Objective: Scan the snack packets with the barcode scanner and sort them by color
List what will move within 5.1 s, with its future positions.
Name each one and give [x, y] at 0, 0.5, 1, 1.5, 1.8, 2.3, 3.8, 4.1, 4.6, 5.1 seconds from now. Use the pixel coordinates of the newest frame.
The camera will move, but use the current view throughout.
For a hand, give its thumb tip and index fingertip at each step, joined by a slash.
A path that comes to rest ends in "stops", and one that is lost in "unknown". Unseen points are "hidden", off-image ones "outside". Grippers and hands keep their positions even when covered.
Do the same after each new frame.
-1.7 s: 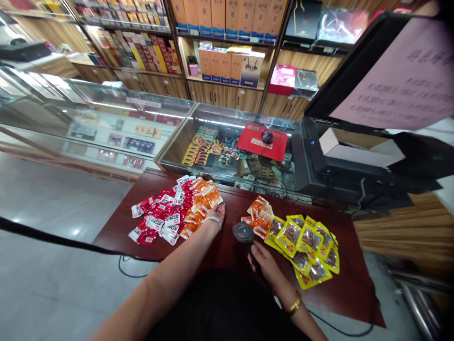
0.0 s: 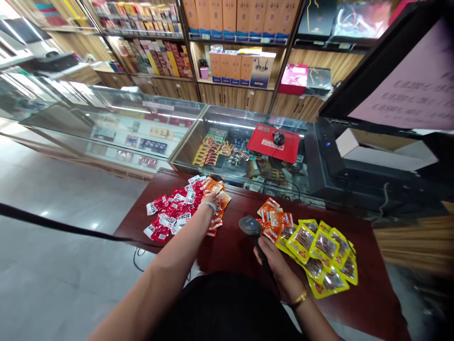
black barcode scanner: [253, 232] [251, 225] [271, 240] [270, 243] [265, 242] [272, 241] [258, 246] [259, 247] [262, 247] [258, 246]
orange snack packet: hidden [218, 189] [253, 211] [259, 224] [259, 224] hidden hidden hidden hidden hidden
orange snack packet: hidden hidden hidden hidden [212, 192] [252, 222] [250, 254] stops
orange snack packet: hidden hidden hidden hidden hidden hidden [214, 208] [218, 210] [244, 232] hidden
left hand: [216, 192]/[218, 192] [220, 190]/[220, 188] [251, 216]/[250, 214] [238, 212]/[235, 206] [222, 205]/[215, 197] [250, 231]/[244, 223] [219, 218]/[206, 204] [221, 221]/[211, 208] [246, 245]/[242, 240] [223, 218]/[216, 212]
right hand: [258, 239]/[258, 248] [257, 231]/[256, 239] [276, 248]/[273, 256] [275, 253]/[273, 261] [271, 252]/[266, 253] [278, 252]/[273, 257] [264, 255]/[258, 253] stops

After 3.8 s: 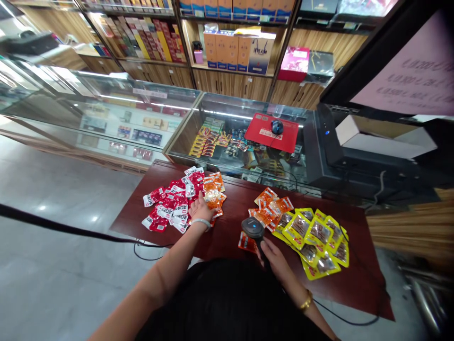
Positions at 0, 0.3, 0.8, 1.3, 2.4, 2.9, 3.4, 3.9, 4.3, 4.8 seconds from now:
black barcode scanner: [255, 234] [255, 235] [258, 235] [254, 234] [264, 235] [259, 232] [257, 229] [266, 227] [261, 231] [239, 228]
orange snack packet: [211, 199] [216, 200] [241, 221] hidden hidden hidden hidden hidden hidden hidden
orange snack packet: hidden hidden hidden hidden hidden [216, 178] [218, 179] [248, 211] [244, 231] hidden
orange snack packet: hidden hidden hidden hidden hidden hidden hidden hidden [199, 220] [209, 221]
left hand: [217, 208]/[203, 195] [218, 211]/[208, 199] [243, 233]/[239, 229] [220, 208]/[213, 202] unknown
right hand: [260, 242]/[254, 241] [261, 243]/[255, 242] [265, 242]/[257, 242] [262, 242]/[255, 242] [271, 243]/[263, 242] [265, 239]/[259, 237] [263, 237]/[258, 240] [272, 236]/[267, 242] [268, 239]/[262, 240] [245, 233]/[240, 233]

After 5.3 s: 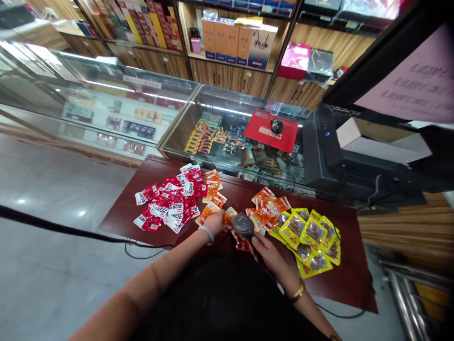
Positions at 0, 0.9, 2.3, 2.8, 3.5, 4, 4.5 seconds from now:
black barcode scanner: [245, 231] [242, 227] [249, 226] [258, 226] [251, 226] [250, 226] [254, 228]
orange snack packet: [206, 214] [225, 216] hidden hidden hidden hidden hidden
orange snack packet: [219, 200] [219, 200] [232, 200] [249, 205] [241, 201] [241, 201] hidden
orange snack packet: hidden hidden [211, 191] [211, 191] [209, 190] [220, 200] [236, 199]
left hand: [231, 228]/[226, 217] [224, 225]/[218, 214] [227, 204]/[225, 205] [248, 203]/[247, 202] [213, 193]/[203, 184] [219, 198]/[214, 196] [234, 197]/[229, 197]
right hand: [252, 238]/[246, 236] [248, 234]/[242, 230] [256, 232]/[251, 232] [264, 235]/[258, 237] [256, 234]/[251, 233] [255, 233]/[250, 232] [260, 236]/[254, 237]

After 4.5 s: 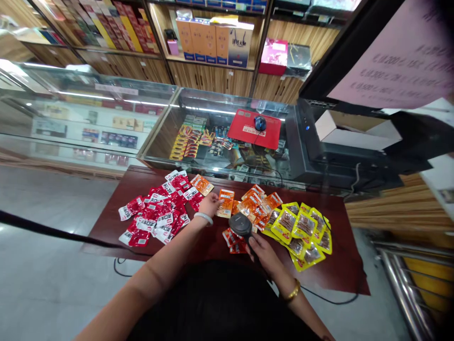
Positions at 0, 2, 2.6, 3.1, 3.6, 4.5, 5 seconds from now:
black barcode scanner: [243, 231] [259, 238] [242, 241] [257, 228] [249, 214] [211, 228] [214, 226]
orange snack packet: [202, 185] [249, 209] hidden hidden hidden hidden hidden
red and white snack packet: hidden [196, 210] [202, 208] [227, 202] [227, 199] [227, 193] [227, 193]
red and white snack packet: hidden hidden hidden hidden hidden [172, 199] [186, 199]
left hand: [224, 201]/[219, 201] [247, 215]/[244, 205] [202, 215]/[197, 205] [226, 203]/[223, 201] unknown
right hand: [249, 239]/[244, 240] [262, 248]/[257, 252] [247, 251]/[244, 252] [265, 240]/[260, 247] [257, 219]/[252, 226] [214, 237]/[213, 235] [217, 234]/[216, 232]

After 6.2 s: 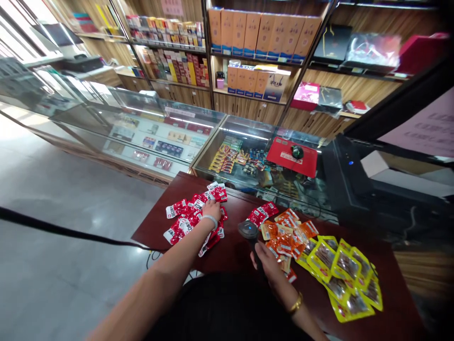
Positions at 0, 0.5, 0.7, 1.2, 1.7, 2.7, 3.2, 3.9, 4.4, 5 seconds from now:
black barcode scanner: [250, 236] [261, 239] [263, 237] [271, 234] [258, 237] [262, 235] [265, 236] [257, 240] [259, 242] [260, 243]
red and white snack packet: [215, 198] [234, 204] [244, 213] [257, 218] [257, 217] hidden hidden hidden hidden hidden
red and white snack packet: hidden hidden hidden hidden [215, 214] [243, 220] [244, 225] [245, 233] stops
left hand: [223, 213]/[220, 207] [233, 200]/[231, 200] [239, 200]/[239, 205] [254, 208]/[255, 207] [219, 219]/[215, 211] [238, 212]/[238, 212] unknown
right hand: [256, 244]/[252, 248] [266, 248]/[261, 252] [268, 246]/[264, 249] [276, 243]/[272, 253] [262, 245]/[258, 250] [267, 243]/[262, 247] [271, 243]/[267, 251] [262, 248]/[257, 251] stops

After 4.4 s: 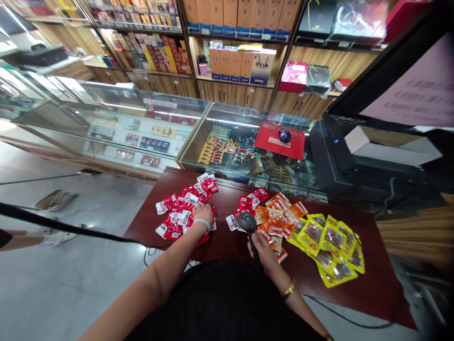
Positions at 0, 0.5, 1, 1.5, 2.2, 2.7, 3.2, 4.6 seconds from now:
black barcode scanner: [248, 227] [249, 228] [249, 228] [245, 228] [236, 229] [242, 230] [251, 229] [245, 232]
red and white snack packet: hidden [204, 203] [221, 199] [240, 202] [241, 197] [241, 197] hidden hidden
red and white snack packet: hidden hidden hidden hidden [191, 204] [194, 200] [234, 212] hidden
left hand: [215, 218]/[209, 210] [212, 213]/[208, 205] [214, 195]/[214, 199] [237, 198]/[236, 201] [197, 227]/[196, 213] [198, 212]/[194, 210] [235, 202]/[234, 207] [220, 222]/[216, 213]
right hand: [253, 234]/[249, 238] [253, 234]/[249, 237] [254, 234]/[249, 236] [252, 235]/[247, 233] [241, 237]/[238, 238] [247, 236]/[243, 235] [256, 236]/[250, 237] [251, 240]/[247, 239]

